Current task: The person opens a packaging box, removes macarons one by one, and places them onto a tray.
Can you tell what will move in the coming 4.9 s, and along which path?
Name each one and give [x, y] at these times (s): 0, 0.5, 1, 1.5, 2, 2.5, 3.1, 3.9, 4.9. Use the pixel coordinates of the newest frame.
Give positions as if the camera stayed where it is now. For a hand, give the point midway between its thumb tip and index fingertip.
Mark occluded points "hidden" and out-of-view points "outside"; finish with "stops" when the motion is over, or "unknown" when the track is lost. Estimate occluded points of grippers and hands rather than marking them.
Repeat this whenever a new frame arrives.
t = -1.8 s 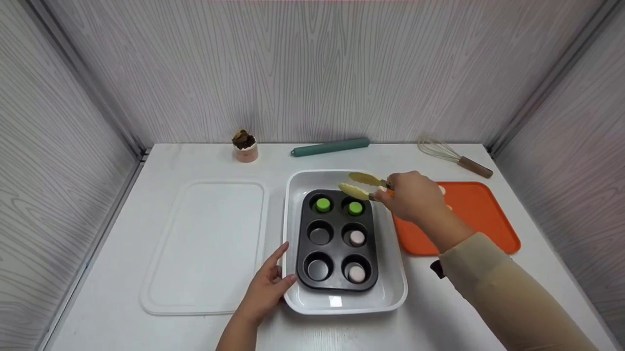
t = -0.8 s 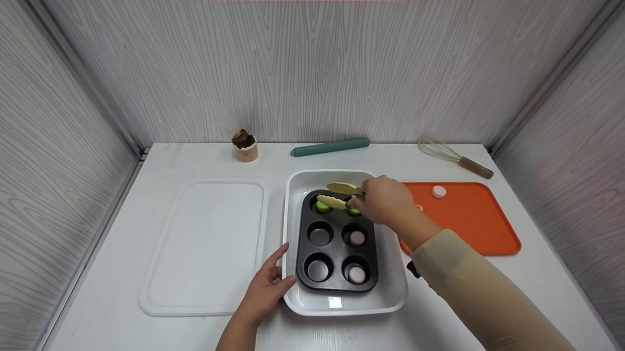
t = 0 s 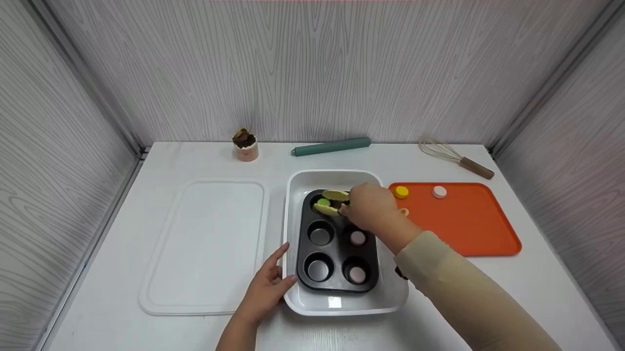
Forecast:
yellow-tipped tongs: [340, 204] [339, 204] [336, 205] [334, 205] [337, 204] [356, 191] [414, 169] [482, 174] [496, 193]
green macaron: [323, 204] [323, 204] [323, 204] [323, 204] [323, 203] [338, 189] [393, 162] [461, 168] [479, 187]
right hand: [347, 205] [345, 205] [342, 204] [341, 205] [345, 203] [363, 195] [421, 174] [484, 182] [500, 201]

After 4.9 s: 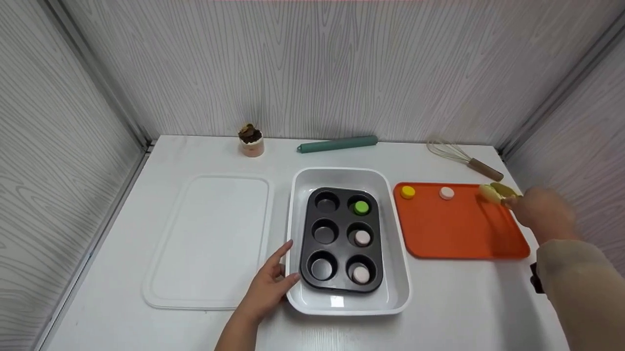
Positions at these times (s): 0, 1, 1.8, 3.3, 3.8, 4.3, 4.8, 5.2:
yellow-tipped tongs: [505, 196] [507, 192] [475, 201] [397, 268] [393, 272] [388, 268] [384, 271] [384, 272]
right hand: [509, 205] [509, 203] [477, 211] [402, 265] [399, 269] [395, 266] [390, 269] [391, 271]

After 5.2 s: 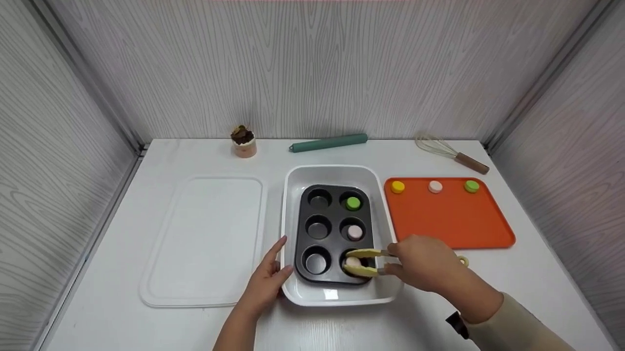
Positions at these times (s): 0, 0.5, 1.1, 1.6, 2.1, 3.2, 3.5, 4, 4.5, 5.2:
yellow-tipped tongs: [376, 263] [381, 256] [426, 220] [441, 215] [444, 221] [441, 238] [441, 239] [440, 228] [409, 227] [383, 233]
pale pink macaron: [353, 263] [354, 257] [390, 213] [408, 207] [414, 213] [411, 233] stops
right hand: [383, 262] [389, 254] [435, 221] [449, 218] [456, 225] [445, 240] [444, 238] [446, 232] [415, 222] [390, 229]

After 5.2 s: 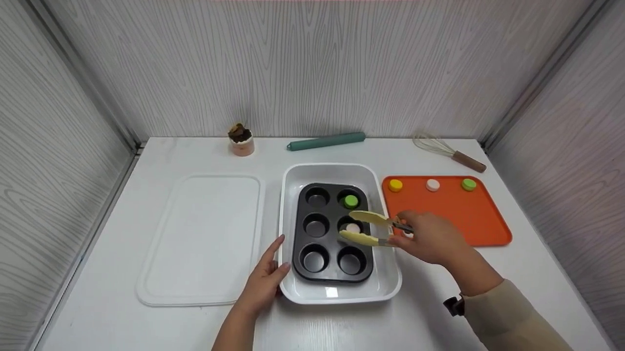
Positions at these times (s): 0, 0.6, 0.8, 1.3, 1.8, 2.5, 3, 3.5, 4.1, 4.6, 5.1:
yellow-tipped tongs: [381, 231] [374, 228] [368, 228] [362, 230] [363, 229] [366, 230] [373, 229] [398, 212] [460, 209] [474, 227] [469, 234]
pale pink macaron: [353, 229] [353, 229] [353, 229] [353, 229] [353, 229] [353, 229] [354, 228] [375, 207] [434, 202] [450, 221] [445, 229]
right hand: [388, 227] [381, 228] [376, 228] [372, 232] [371, 230] [373, 229] [377, 231] [405, 216] [469, 216] [482, 233] [476, 240]

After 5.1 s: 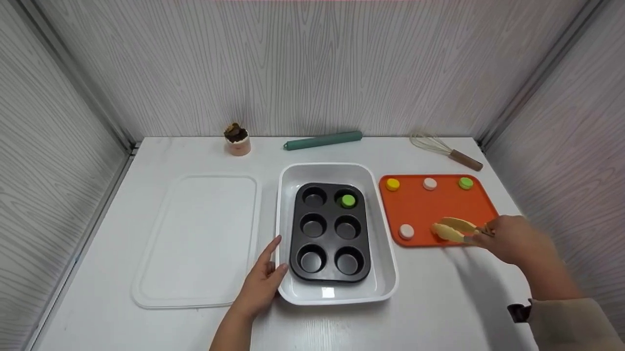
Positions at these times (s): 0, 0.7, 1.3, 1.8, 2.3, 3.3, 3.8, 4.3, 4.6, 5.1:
yellow-tipped tongs: [467, 233] [466, 233] [460, 210] [403, 189] [370, 198] [359, 201] [361, 200] [368, 197] [389, 191] [439, 186]
green macaron: [348, 201] [348, 201] [348, 201] [348, 201] [348, 201] [348, 200] [349, 198] [351, 194] [367, 185] [416, 179]
right hand: [473, 239] [472, 234] [467, 219] [409, 190] [377, 198] [368, 200] [369, 201] [375, 198] [395, 195] [448, 193]

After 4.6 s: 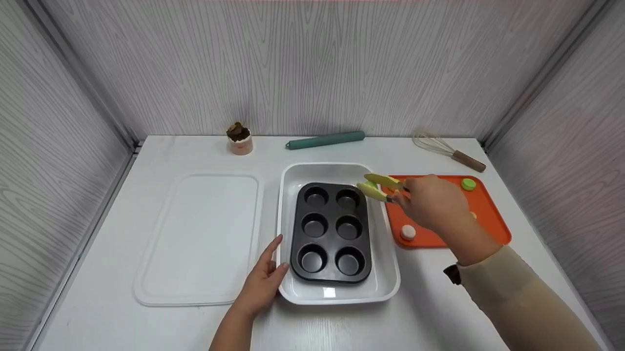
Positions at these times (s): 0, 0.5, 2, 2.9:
yellow-tipped tongs: [391, 191] [441, 187] [513, 232] [513, 245]
green macaron: [369, 185] [418, 180] [492, 227] [493, 232]
right hand: [397, 196] [450, 194] [522, 241] [515, 250]

